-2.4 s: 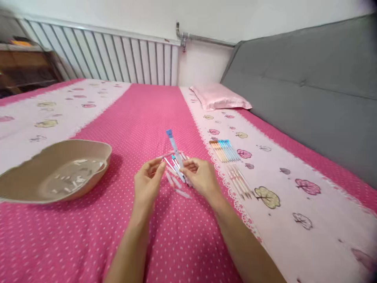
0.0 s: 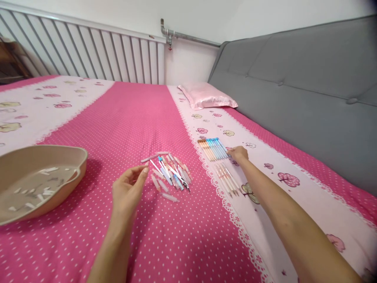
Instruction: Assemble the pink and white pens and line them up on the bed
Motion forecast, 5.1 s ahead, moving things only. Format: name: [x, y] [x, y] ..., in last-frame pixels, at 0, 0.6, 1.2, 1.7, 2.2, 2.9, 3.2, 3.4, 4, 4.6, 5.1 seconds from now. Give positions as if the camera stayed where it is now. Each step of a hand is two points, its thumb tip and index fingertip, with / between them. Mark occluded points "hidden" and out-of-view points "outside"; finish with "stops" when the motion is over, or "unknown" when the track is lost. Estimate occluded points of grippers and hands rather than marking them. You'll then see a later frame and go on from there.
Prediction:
left hand: [150, 169]/[147, 167] [151, 168]/[147, 167] [151, 169]/[147, 168] [150, 170]/[147, 170] [150, 171]/[147, 170] [138, 189]/[131, 180] outside/[73, 268] outside outside outside outside
right hand: [227, 153]/[229, 153] [226, 151]/[228, 152] [220, 143]/[222, 141] [216, 139]/[217, 137] unknown

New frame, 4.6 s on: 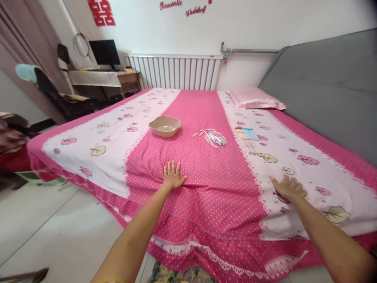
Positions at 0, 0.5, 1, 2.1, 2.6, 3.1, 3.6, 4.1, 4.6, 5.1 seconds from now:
left hand: [187, 175]/[178, 163] [188, 175]/[179, 163] [187, 173]/[178, 161] [188, 158]/[181, 156] [195, 132]/[192, 129] [201, 137]/[200, 133] [199, 137]/[200, 134] [200, 137]/[201, 136] [201, 137]/[201, 136] [203, 135]/[203, 134]

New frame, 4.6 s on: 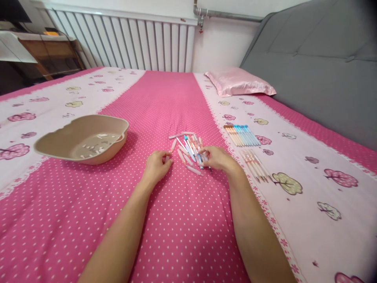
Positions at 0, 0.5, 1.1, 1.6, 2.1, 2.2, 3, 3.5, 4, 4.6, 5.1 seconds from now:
pale lavender lower pen barrel: hidden hidden hidden [171, 144] [163, 143] [162, 143] [179, 147] [189, 152] [190, 152] [186, 152] [186, 152]
white pen refill: hidden hidden hidden hidden hidden hidden [198, 124] [208, 119] [202, 122] [190, 133] [187, 142]
left hand: [170, 160]/[171, 156] [172, 158]/[174, 154] [175, 158]/[177, 154] [178, 147]/[179, 142] [168, 146]/[168, 144] [168, 147]/[168, 144] [183, 154]/[182, 150] [190, 159]/[191, 155] stops
right hand: [203, 164]/[199, 153] [196, 152]/[189, 147] [190, 157]/[193, 155] [174, 152]/[171, 147] [178, 157]/[179, 150] [179, 157]/[179, 150] [202, 135]/[200, 129] [202, 131]/[202, 131] [196, 134]/[197, 135] [191, 143]/[188, 138] [198, 142]/[182, 135]

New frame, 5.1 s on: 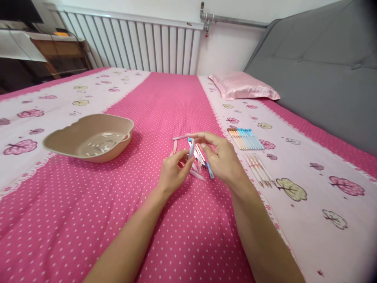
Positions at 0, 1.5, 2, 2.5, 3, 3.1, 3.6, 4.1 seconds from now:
blue upper pen barrel: [210, 171] [216, 127] [208, 131] [203, 135] stops
right hand: [204, 144]/[189, 136] [209, 133]/[212, 122] [203, 138]/[201, 126] [199, 143]/[195, 132] [198, 145]/[195, 136] stops

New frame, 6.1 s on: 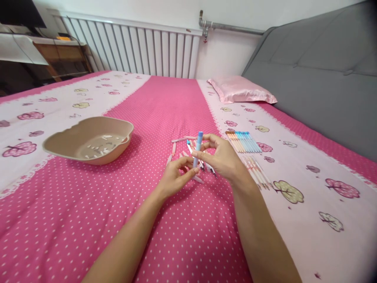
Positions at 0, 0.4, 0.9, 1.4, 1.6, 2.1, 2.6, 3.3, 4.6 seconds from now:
pale lavender lower pen barrel: [196, 161] [194, 160] [194, 160] [194, 160] [194, 160] [195, 162] [194, 161] [193, 164] [180, 162]
blue upper pen barrel: [199, 141] [196, 140] [197, 141] [196, 140] [196, 141] [197, 142] [194, 142] [192, 144] [178, 139]
left hand: [200, 169]/[199, 167] [198, 167]/[200, 167] [198, 167]/[200, 168] [199, 167]/[200, 167] [197, 167]/[201, 168] [200, 169]/[199, 166] [198, 167]/[201, 168] [201, 171]/[193, 172] [187, 156]/[185, 158]
right hand: [193, 152]/[197, 141] [197, 151]/[193, 134] [195, 152]/[194, 138] [195, 149]/[192, 135] [196, 151]/[190, 137] [193, 154]/[194, 140] [192, 152]/[188, 140] [187, 154]/[189, 142] [197, 142]/[194, 136]

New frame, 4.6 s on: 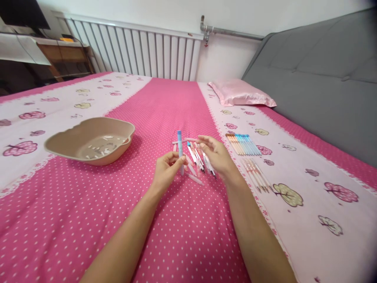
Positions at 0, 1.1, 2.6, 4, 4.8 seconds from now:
pale lavender lower pen barrel: [181, 164] [171, 157] [188, 160] stops
blue upper pen barrel: [180, 141] [169, 139] [198, 151] [197, 152] [195, 150]
bright blue pen top: [189, 144] [184, 142] [212, 141] [203, 145] [200, 140]
left hand: [189, 158]/[186, 160] [176, 153]/[175, 154] [189, 163]/[190, 161] stops
right hand: [198, 144]/[195, 137] [186, 141]/[185, 141] [214, 145]/[211, 137] [212, 145]/[201, 138] [208, 147]/[205, 131]

